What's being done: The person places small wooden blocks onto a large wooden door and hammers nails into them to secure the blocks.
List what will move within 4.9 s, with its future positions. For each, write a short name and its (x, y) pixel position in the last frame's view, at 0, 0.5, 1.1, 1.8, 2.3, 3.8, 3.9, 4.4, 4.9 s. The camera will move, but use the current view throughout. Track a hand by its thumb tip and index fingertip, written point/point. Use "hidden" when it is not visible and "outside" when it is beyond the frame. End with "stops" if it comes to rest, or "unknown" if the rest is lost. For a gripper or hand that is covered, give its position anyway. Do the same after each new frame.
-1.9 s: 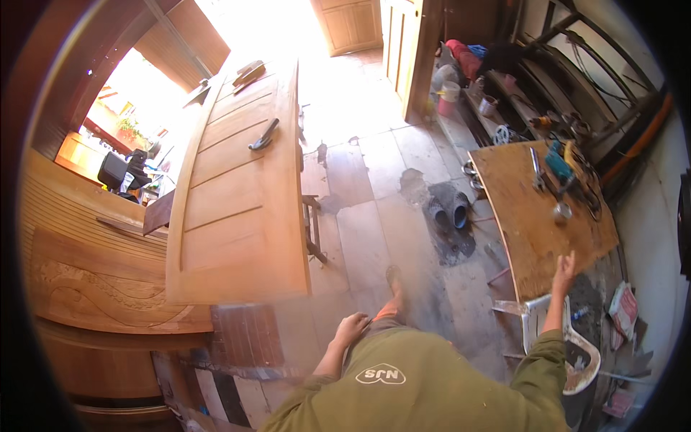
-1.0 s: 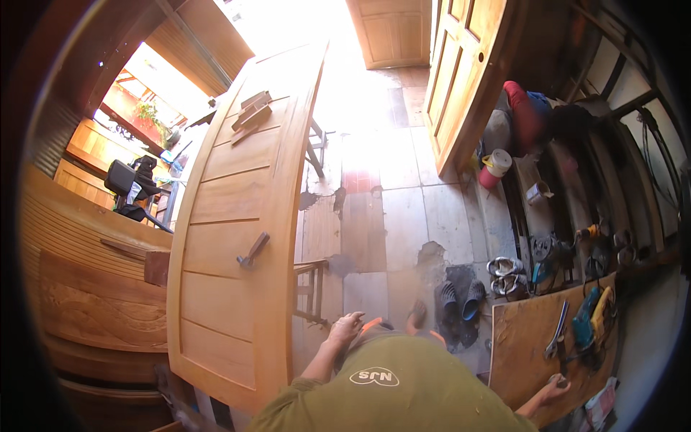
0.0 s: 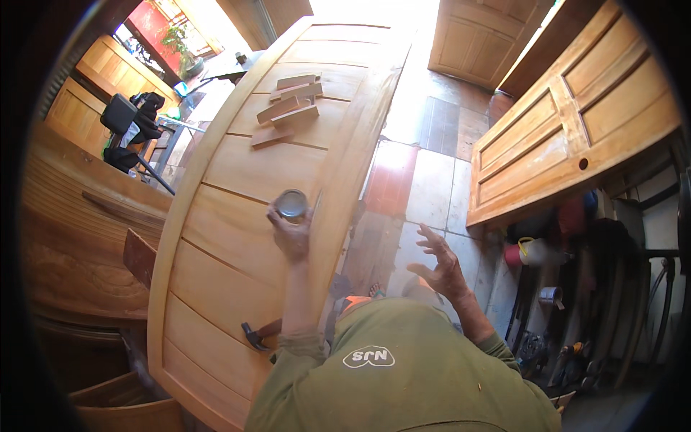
small metal tin can: (292, 207) (280, 188) stops
round metal lid: (290, 204) (278, 186) stops
pale yellow wooden block: (299, 81) (299, 81) (299, 81) (306, 82) (341, 62) (367, 39) (369, 38) stops
reddish wooden block: (296, 92) (296, 92) (296, 92) (302, 91) (323, 67) stops
left hand: (313, 209)/(280, 198) (291, 168)/(267, 164) (320, 97)/(311, 87) (298, 90)/(296, 78) (352, 71)/(334, 64) (356, 39)/(347, 37) (358, 38)/(348, 36) (363, 35)/(352, 33) (370, 57)/(359, 53)
right hand: (407, 271)/(424, 226) (434, 189)/(442, 160) (424, 122)/(424, 99) (385, 67)/(376, 52) (390, 52)/(380, 50) (383, 38)/(382, 36) (384, 34)/(383, 32) (386, 38)/(386, 37) (386, 33)/(384, 32)

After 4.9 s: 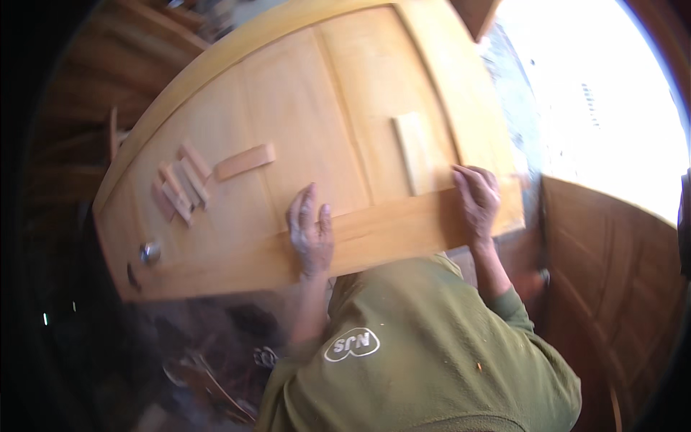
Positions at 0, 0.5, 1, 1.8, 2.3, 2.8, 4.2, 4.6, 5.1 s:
small metal tin can: (150, 253) (150, 253) (153, 243) (167, 243) stops
round metal lid: (146, 253) (146, 253) (149, 242) (163, 242) (156, 247) stops
claw hammer: (133, 278) (133, 278) (133, 278) (133, 278) (133, 278) (133, 279) (303, 245) (312, 239) (313, 235)
left hand: (324, 206)/(310, 187) (193, 272)/(184, 271) (147, 235)/(145, 238) (161, 231)/(159, 235) (146, 246)/(151, 245) (140, 279)/(137, 285) (170, 240)/(169, 236) (172, 243)/(171, 239) (174, 235)/(175, 229)
right hand: (457, 176)/(458, 170) (475, 173)/(476, 163) (366, 208)/(362, 196) (371, 203)/(376, 189) (379, 201)/(380, 187) (385, 198)/(389, 184) (296, 239)/(302, 236) (299, 234)/(307, 226) (298, 235)/(309, 218)

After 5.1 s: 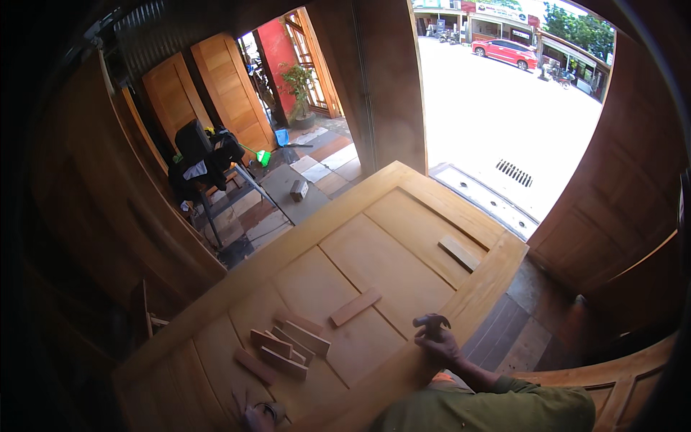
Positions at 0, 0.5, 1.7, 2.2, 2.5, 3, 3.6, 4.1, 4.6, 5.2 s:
claw hammer: (433, 326) (431, 326) (464, 302) (477, 284) (474, 283) (474, 283) (480, 278) (480, 278) (480, 278) (482, 272)
small bunch of nails: hidden hidden (383, 312) (392, 312) (392, 312) (399, 304) (406, 296) stops
left hand: (266, 408)/(265, 404) (263, 408)/(259, 403) (387, 315)/(383, 313) (383, 317)/(380, 312) (384, 318)/(381, 314) (391, 308)/(388, 306) (382, 308)/(378, 305) (392, 314)/(389, 312) (390, 308)/(385, 311) (389, 322)/(382, 330)
right hand: (418, 341)/(419, 328) (413, 343)/(417, 320) (449, 320)/(447, 311) (460, 310)/(457, 297) (459, 312)/(455, 299) (462, 308)/(460, 299) (467, 309)/(461, 299) (470, 309)/(462, 302) (471, 309)/(461, 303) (473, 306)/(460, 294)

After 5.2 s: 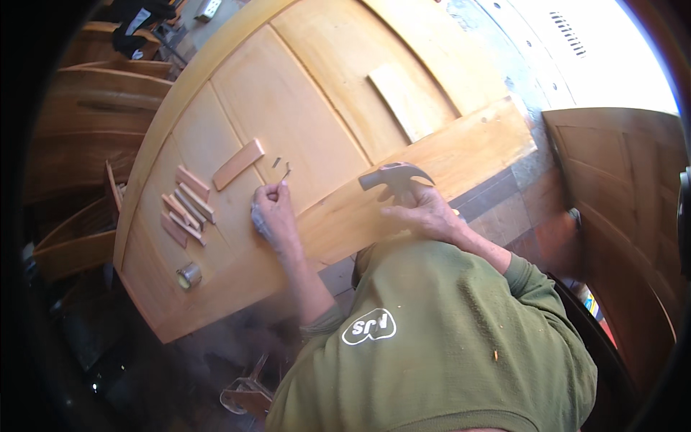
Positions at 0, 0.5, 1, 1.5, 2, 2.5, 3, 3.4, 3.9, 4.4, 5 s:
claw hammer: (398, 180) (406, 177) (409, 173) (499, 163) (491, 163) (482, 155) (466, 140) (457, 128) (450, 122) (468, 124) (465, 128)
single small nail: (283, 179) (283, 168) (285, 158) (401, 121) (409, 112) (411, 111) (412, 112) (411, 115) stops
left hand: (283, 183)/(276, 191) (287, 167)/(283, 166) (286, 163)/(287, 161) (395, 124)/(393, 121) (403, 116)/(403, 110) (407, 116)/(406, 111) (407, 118)/(406, 114) (406, 120)/(404, 115) (406, 121)/(406, 115) (385, 71)/(378, 60) (387, 82)/(377, 69)
right hand: (385, 211)/(380, 175) (389, 206)/(388, 181) (391, 204)/(390, 181) (474, 176)/(477, 165) (466, 175)/(476, 151) (456, 174)/(465, 145) (459, 165)/(459, 148) (449, 147)/(459, 120) (441, 146)/(451, 127) (463, 149)/(470, 133) (463, 150)/(466, 132)

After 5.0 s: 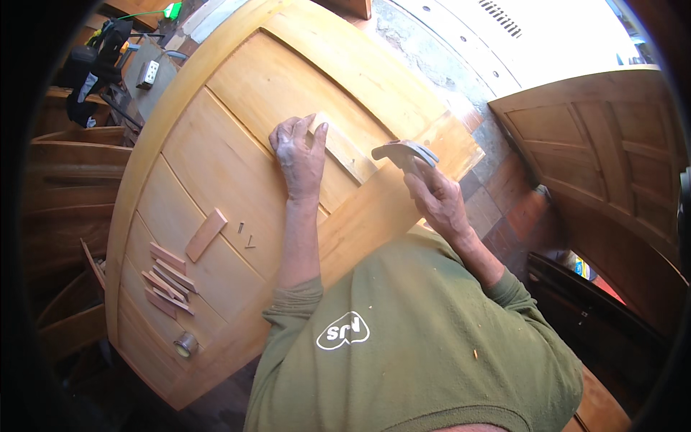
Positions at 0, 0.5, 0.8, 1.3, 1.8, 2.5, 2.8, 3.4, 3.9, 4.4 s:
claw hammer: (407, 158) (407, 157) (410, 152) (403, 163) (415, 139) (421, 132) (440, 121) stops
left hand: (325, 128)/(313, 117) (329, 126)/(317, 114) (295, 113)/(294, 106) (338, 125)/(311, 114) (292, 185)/(280, 175) (345, 196)/(335, 193) (356, 183)/(349, 184) (350, 182)/(346, 186) (338, 170)/(333, 171) (340, 174)/(336, 177)
right hand: (410, 179)/(410, 160) (411, 179)/(412, 159) (414, 173)/(414, 157) (405, 187)/(408, 171) (422, 156)/(420, 150) (411, 121)/(409, 115) (342, 141)/(329, 125) (343, 148)/(330, 137) (343, 143)/(330, 135) (349, 150)/(339, 144)

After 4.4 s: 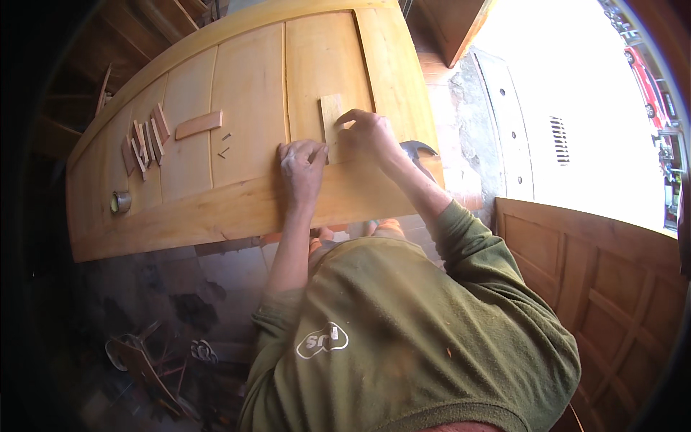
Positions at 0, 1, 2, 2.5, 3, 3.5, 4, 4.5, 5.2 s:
claw hammer: (418, 153) hidden hidden hidden hidden hidden (411, 158) (403, 146) (358, 99)
left hand: (326, 148)/(321, 148) (317, 98)/(308, 83) (328, 124)/(341, 109) (341, 111)/(331, 93) (341, 115)/(333, 93) (312, 103)/(301, 92) (312, 90)/(314, 82) (336, 102)/(329, 94) (335, 106)/(329, 98)
right hand: (345, 136)/(341, 127) (381, 110)/(389, 98) (400, 144)/(410, 128) (403, 143)/(410, 127) (402, 140)/(411, 127) (403, 141)/(412, 128) (414, 180)/(429, 162) (399, 167)/(415, 167) (354, 127)/(370, 119)

